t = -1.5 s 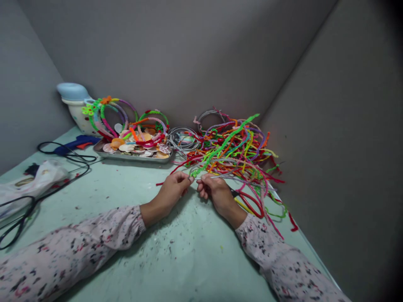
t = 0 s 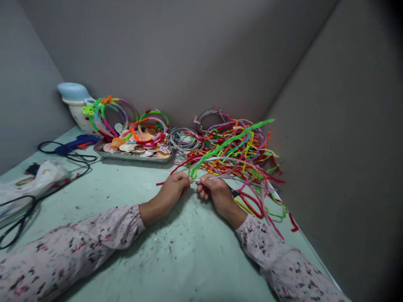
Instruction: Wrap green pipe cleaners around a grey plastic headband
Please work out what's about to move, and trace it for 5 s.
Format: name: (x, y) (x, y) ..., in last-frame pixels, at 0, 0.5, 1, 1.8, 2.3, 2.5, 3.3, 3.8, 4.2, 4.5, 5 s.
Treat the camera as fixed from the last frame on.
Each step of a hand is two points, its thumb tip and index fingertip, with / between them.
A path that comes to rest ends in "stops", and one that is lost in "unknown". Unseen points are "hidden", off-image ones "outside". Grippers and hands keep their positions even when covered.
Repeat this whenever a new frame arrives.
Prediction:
green pipe cleaner: (224, 144) (223, 144) (223, 144) (225, 146) (225, 146) (224, 147) (213, 139) (184, 135) (164, 144) (158, 154) (157, 152)
grey plastic headband: (217, 177) (218, 175) (218, 176) (217, 176) (219, 175) (219, 174) (218, 174) (219, 170) (222, 164) (222, 160) (222, 160)
left hand: (193, 180)/(188, 186) (194, 179)/(193, 175) (195, 180)/(196, 178) (196, 181)/(196, 178) (188, 177)/(191, 170) (190, 173)/(190, 161) (193, 173)/(192, 162) (187, 165)/(187, 163) (186, 165)/(185, 163) (183, 164)/(182, 165) (182, 163)/(181, 165)
right hand: (200, 178)/(199, 185) (205, 175)/(202, 181) (204, 176)/(201, 182) (205, 177)/(202, 182) (204, 175)/(201, 181) (202, 175)/(199, 182) (200, 176)/(197, 183) (201, 175)/(198, 182) (207, 173)/(203, 177) (210, 171)/(206, 174) (212, 172)/(208, 175)

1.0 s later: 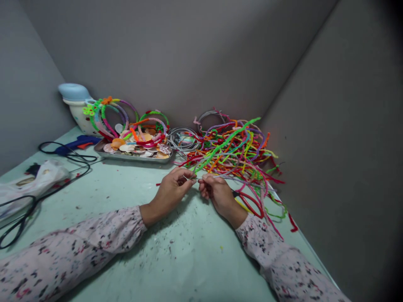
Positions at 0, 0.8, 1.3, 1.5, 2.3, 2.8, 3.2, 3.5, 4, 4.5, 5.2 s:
green pipe cleaner: (223, 145) (225, 146) (225, 147) (224, 148) (213, 140) (184, 136) (164, 144) (158, 155) (158, 152) (137, 178) (158, 147)
grey plastic headband: (217, 176) (217, 177) (219, 176) (218, 175) (218, 175) (219, 171) (221, 164) (221, 161) (222, 160) (221, 167) (220, 170)
left hand: (194, 180)/(195, 178) (195, 181)/(196, 179) (188, 178)/(191, 170) (190, 173)/(190, 161) (193, 174)/(192, 162) (187, 166)/(187, 163) (186, 166)/(185, 164) (183, 165)/(182, 165) (182, 163)/(181, 166) (196, 176)/(192, 185) (195, 178)/(191, 184)
right hand: (204, 177)/(200, 183) (204, 177)/(201, 183) (204, 176)/(201, 182) (202, 176)/(199, 182) (200, 176)/(196, 184) (201, 176)/(197, 183) (206, 173)/(202, 177) (210, 172)/(206, 175) (212, 172)/(208, 175) (203, 174)/(199, 181) (203, 175)/(199, 182)

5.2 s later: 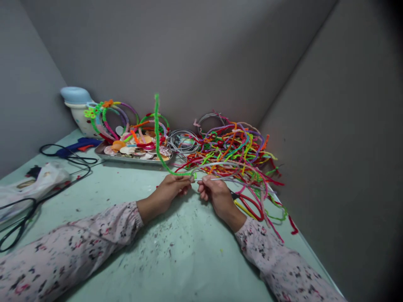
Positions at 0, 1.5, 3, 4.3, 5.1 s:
green pipe cleaner: (158, 149) (185, 151) (190, 152) (191, 152) (196, 152)
grey plastic headband: (220, 172) (216, 186) (221, 190) (220, 199) (220, 203)
left hand: (194, 180)/(191, 186) (193, 181)/(192, 183) (195, 181)/(198, 181) (193, 181)/(195, 182) (193, 182)/(194, 185)

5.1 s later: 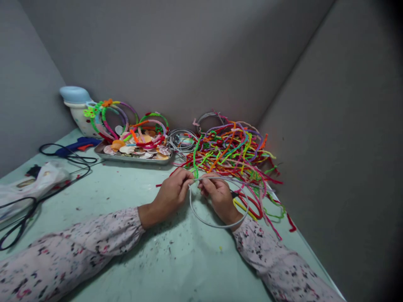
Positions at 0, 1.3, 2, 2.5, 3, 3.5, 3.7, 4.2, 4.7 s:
green pipe cleaner: (195, 151) (225, 234) (226, 235) (226, 236) (226, 235) (226, 235) (227, 234) (218, 234) (218, 233)
grey plastic headband: (219, 201) (195, 162) (203, 164) (204, 165) (206, 166) (212, 166) (218, 172) (209, 161) (213, 165)
left hand: (192, 180)/(193, 184) (197, 182)/(193, 186) (199, 187)/(196, 189) (199, 188)/(198, 191) (199, 188)/(196, 193) (200, 187)/(196, 192) (200, 190)/(198, 190) (195, 186)/(193, 183) (192, 185)/(192, 182)

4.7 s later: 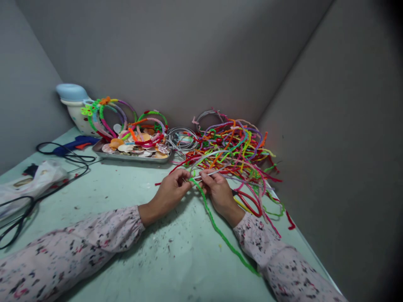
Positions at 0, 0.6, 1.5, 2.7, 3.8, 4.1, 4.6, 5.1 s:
green pipe cleaner: (217, 231) (221, 231) (244, 178) (244, 192) (245, 177) (242, 167) (243, 170) (239, 171)
grey plastic headband: (212, 164) (216, 169) (215, 180) (217, 187) (214, 180) (213, 171) (214, 172) (215, 174)
right hand: (203, 174)/(201, 174) (203, 175)/(200, 174) (200, 176)/(198, 176) (201, 177)/(196, 181) (200, 177)/(198, 184) (200, 177)/(195, 179) stops

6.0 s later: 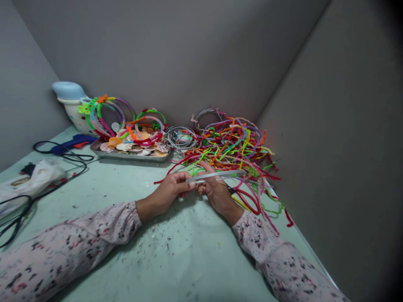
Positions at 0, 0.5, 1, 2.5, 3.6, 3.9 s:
green pipe cleaner: (214, 168) (211, 168) (207, 155) stops
grey plastic headband: (215, 175) (203, 163) (214, 174) (207, 186) (215, 186) (216, 186)
left hand: (197, 185)/(193, 187) (194, 180)/(189, 182) (195, 180)/(190, 181) (193, 176)/(189, 184) (192, 173)/(191, 178) (193, 178)/(192, 175)
right hand: (205, 175)/(200, 163) (201, 175)/(200, 161) (201, 174)/(200, 176) (198, 175)/(198, 182) (201, 172)/(200, 179) (201, 172)/(200, 178)

